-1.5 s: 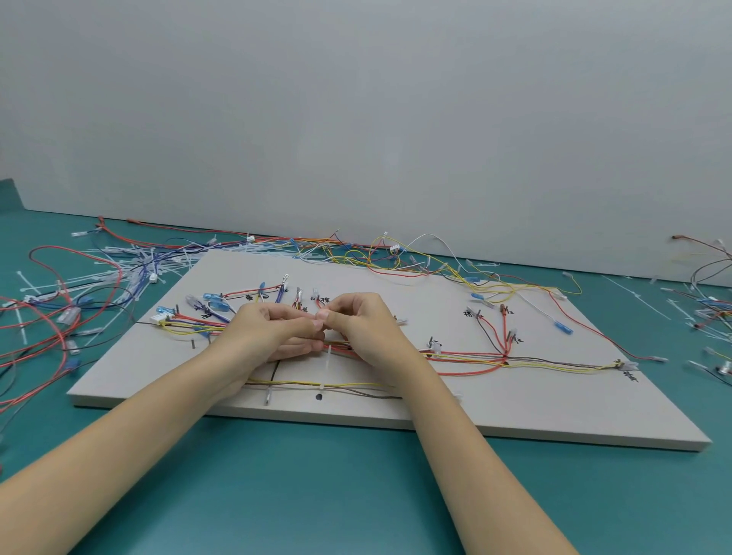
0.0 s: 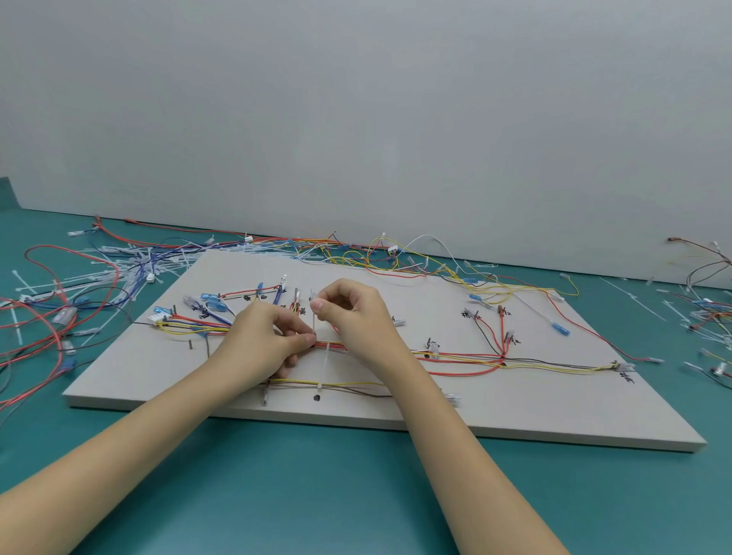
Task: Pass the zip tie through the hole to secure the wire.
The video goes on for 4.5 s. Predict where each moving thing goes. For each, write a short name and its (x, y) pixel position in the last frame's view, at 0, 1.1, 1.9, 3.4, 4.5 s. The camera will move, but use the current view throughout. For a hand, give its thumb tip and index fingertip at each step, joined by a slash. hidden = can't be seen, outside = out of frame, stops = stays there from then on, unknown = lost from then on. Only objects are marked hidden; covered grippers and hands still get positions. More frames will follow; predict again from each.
left hand: (312, 335)/(313, 339) (161, 284)/(176, 271) (157, 274)/(172, 274) (360, 280)/(364, 279) (345, 325)/(348, 329)
right hand: (313, 300)/(314, 305) (350, 294)/(333, 309) (347, 299)/(332, 310) (355, 289)/(351, 292) (356, 307)/(350, 306)

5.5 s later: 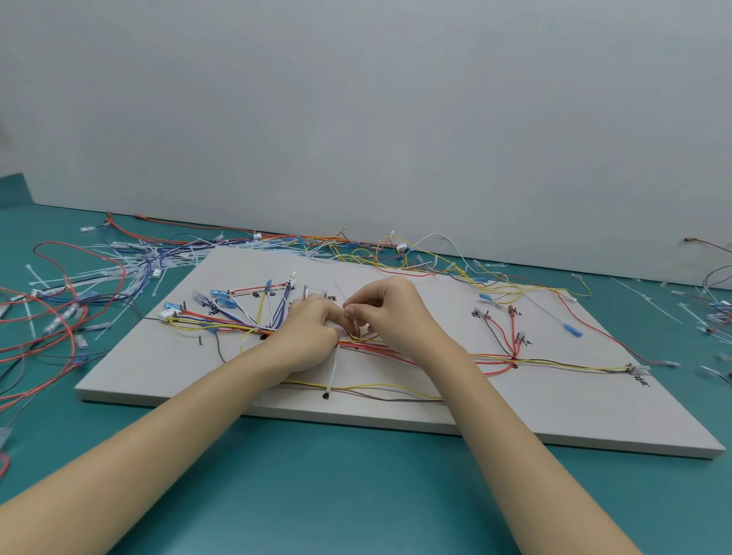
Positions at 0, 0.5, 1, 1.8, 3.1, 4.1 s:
white zip tie: (343, 304) (343, 305) (344, 305) (345, 305) (371, 284) (367, 297)
left hand: (328, 331)/(363, 334) (327, 330)/(351, 335) (358, 324)/(355, 330) (335, 329)/(349, 330) (365, 252)/(366, 266) (357, 320)/(356, 326)
right hand: (353, 308)/(345, 311) (354, 312)/(346, 316) (357, 312)/(347, 314) (358, 321)/(348, 322) (369, 301)/(366, 305) (370, 305)/(367, 306)

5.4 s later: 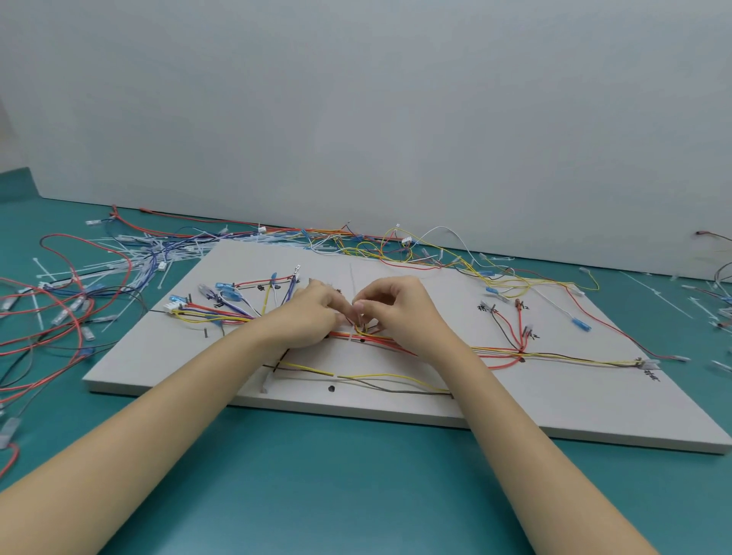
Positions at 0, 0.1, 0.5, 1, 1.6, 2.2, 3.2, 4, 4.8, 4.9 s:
white zip tie: (353, 299) (350, 298) (353, 306) (351, 303) (354, 312) (353, 309) (348, 313) (356, 309) (353, 314) (351, 315)
left hand: (339, 318)/(365, 326) (330, 319)/(362, 326) (336, 315)/(359, 318) (330, 314)/(361, 321) (328, 318)/(363, 317) (328, 317)/(357, 323) (336, 319)/(359, 324) (358, 294)/(365, 323) (353, 304)/(352, 313) (350, 307)/(351, 314)
right hand: (361, 304)/(356, 307) (359, 308)/(353, 312) (361, 306)/(357, 318) (359, 300)/(357, 309) (365, 302)/(367, 309) (354, 307)/(353, 312) (359, 306)/(361, 313) (363, 301)/(364, 311) (357, 312)/(363, 321) (353, 317)/(361, 325)

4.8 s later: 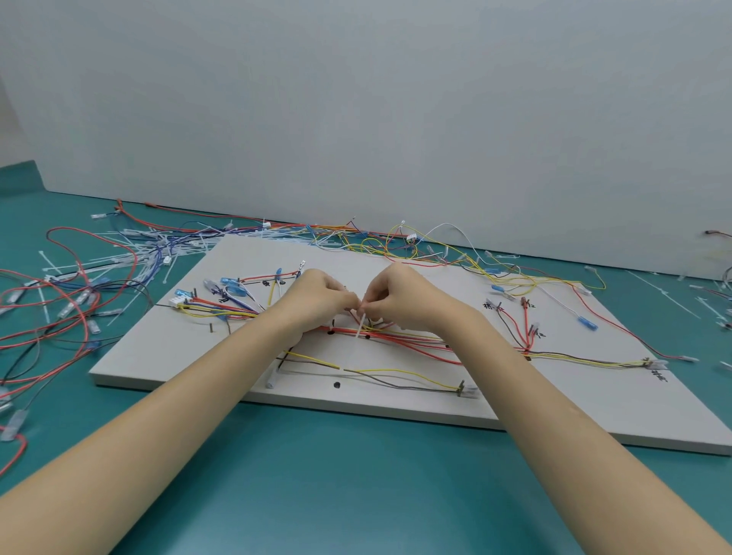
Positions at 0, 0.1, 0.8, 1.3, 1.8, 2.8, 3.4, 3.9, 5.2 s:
white zip tie: (358, 310) (357, 311) (364, 314) (364, 308) (370, 312) (369, 309) (370, 316) stops
left hand: (358, 300)/(357, 309) (356, 303)/(356, 310) (369, 316)/(364, 322) (370, 318)/(369, 321) (370, 311)/(375, 313) (377, 314)/(378, 302) (374, 307)/(374, 315) (377, 303)/(373, 313) (373, 311)/(370, 307)
right hand: (362, 309)/(368, 317) (358, 313)/(366, 321) (386, 323)/(380, 331) (384, 334)/(376, 334) (385, 326)/(383, 327) (394, 331)/(397, 343) (389, 332)/(394, 332) (389, 314)/(391, 321) (380, 311)/(372, 316)

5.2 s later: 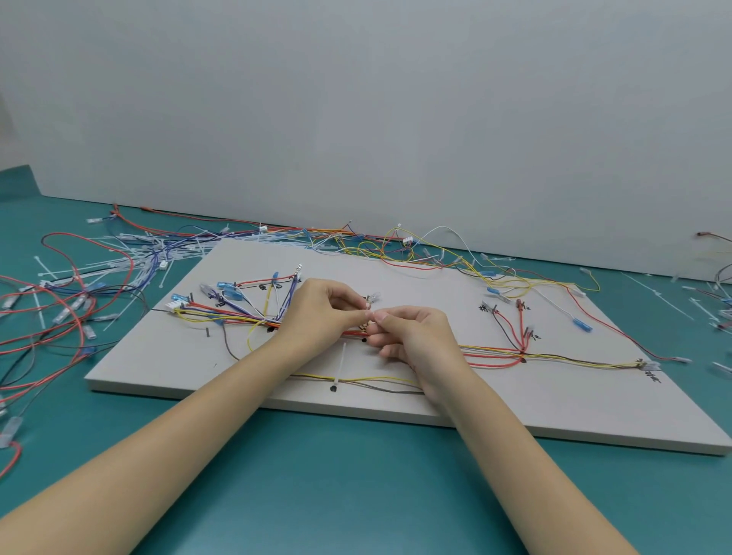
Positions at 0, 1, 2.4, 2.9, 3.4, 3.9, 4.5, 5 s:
left hand: (369, 314)/(366, 310) (369, 318)/(371, 314) (374, 305)/(375, 312) (370, 304)/(374, 314) (366, 304)/(369, 312) (364, 297)/(363, 304) (368, 329)/(372, 332) (376, 327)/(376, 331)
right hand: (376, 314)/(368, 319) (379, 313)/(385, 304) (379, 316)/(368, 313) (373, 316)/(367, 317) (365, 315)/(376, 323) (366, 313)/(370, 324) (377, 323)/(374, 322) (378, 307)/(376, 316)

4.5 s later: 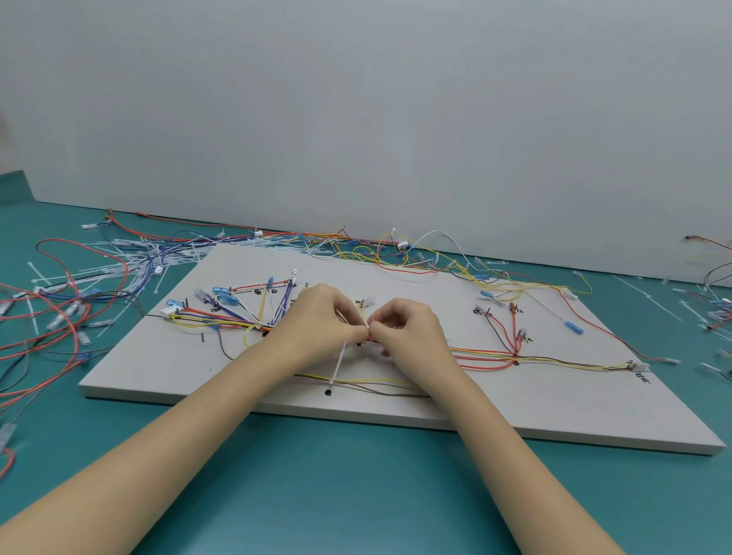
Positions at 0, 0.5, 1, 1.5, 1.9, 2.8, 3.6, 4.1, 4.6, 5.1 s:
white zip tie: hidden hidden hidden hidden hidden hidden (235, 233) (385, 258) (395, 298) (397, 310)
left hand: (362, 333)/(366, 336) (371, 331)/(370, 335) (364, 333)/(364, 333) (357, 332)/(359, 334) (364, 335)/(363, 335) (176, 283)/(166, 282) (196, 255)/(217, 251) (371, 284)/(379, 278) (393, 289)/(388, 278) (373, 277)/(376, 283)
right hand: (372, 327)/(369, 326) (373, 311)/(371, 320) (382, 309)/(379, 315) (381, 309)/(378, 315) (378, 307)/(374, 312) (393, 319)/(378, 311) (435, 297)/(424, 290) (425, 285)/(418, 290) (400, 297)/(393, 306) (413, 310)/(407, 319)

